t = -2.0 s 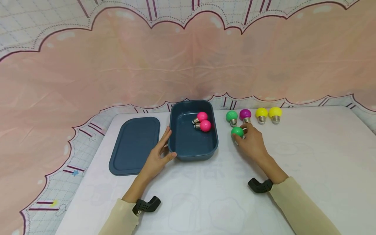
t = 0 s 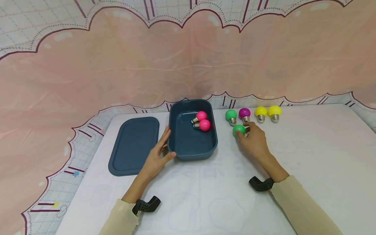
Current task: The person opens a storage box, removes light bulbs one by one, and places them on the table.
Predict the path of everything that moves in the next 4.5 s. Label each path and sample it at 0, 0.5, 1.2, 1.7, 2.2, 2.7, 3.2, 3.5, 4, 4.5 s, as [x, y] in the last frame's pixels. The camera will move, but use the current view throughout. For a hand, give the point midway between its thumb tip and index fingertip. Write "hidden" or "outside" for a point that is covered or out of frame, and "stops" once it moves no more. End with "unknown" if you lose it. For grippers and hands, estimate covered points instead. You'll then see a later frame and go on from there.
pink light bulb: [203, 125] [203, 125] [203, 125] [203, 125] [203, 125] [203, 125] [198, 125] [197, 125] [193, 127] [188, 131]
right hand: [236, 128] [236, 128] [236, 128] [236, 127] [235, 118] [200, 118] [191, 120] [189, 121] [185, 123] [179, 126]

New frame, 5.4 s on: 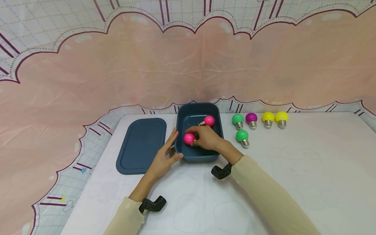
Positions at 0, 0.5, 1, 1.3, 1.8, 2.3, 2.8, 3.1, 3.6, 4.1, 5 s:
pink light bulb: [190, 139] [194, 130] [216, 116] [234, 114] [252, 118] [258, 128] [259, 133] stops
right hand: [184, 138] [189, 129] [211, 116] [229, 113] [248, 117] [253, 127] [254, 130] stops

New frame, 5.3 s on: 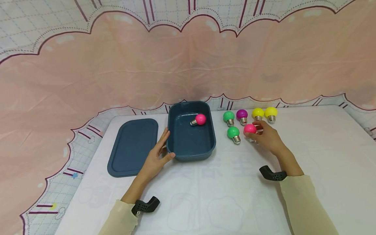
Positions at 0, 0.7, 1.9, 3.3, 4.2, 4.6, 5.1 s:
pink light bulb: [199, 119] [199, 119] [199, 119] [194, 117] [191, 114] [191, 114] [187, 119]
right hand: [245, 129] [252, 122] [216, 111] [186, 114] [184, 113] [183, 112] [180, 114]

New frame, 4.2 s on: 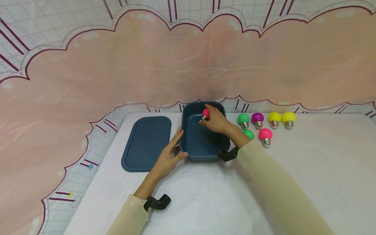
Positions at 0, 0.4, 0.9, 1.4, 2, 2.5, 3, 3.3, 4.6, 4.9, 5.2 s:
pink light bulb: [206, 114] [205, 114] [201, 119] [191, 128] [191, 130] [191, 137] [191, 137] [192, 133] [243, 110] [261, 109] [276, 113]
right hand: [199, 113] [198, 112] [194, 113] [187, 121] [185, 127] [186, 135] [186, 136] [187, 132] [239, 110] [256, 109] [271, 111]

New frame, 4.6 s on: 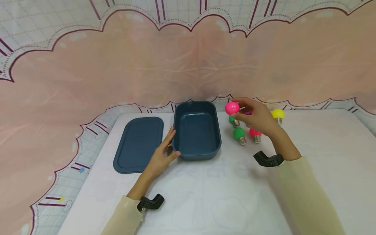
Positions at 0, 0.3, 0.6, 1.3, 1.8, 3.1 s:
pink light bulb: [233, 108] [249, 107] [264, 110] [275, 122] [273, 128] [271, 133]
right hand: [229, 108] [245, 107] [260, 109] [271, 119] [269, 126] [267, 131]

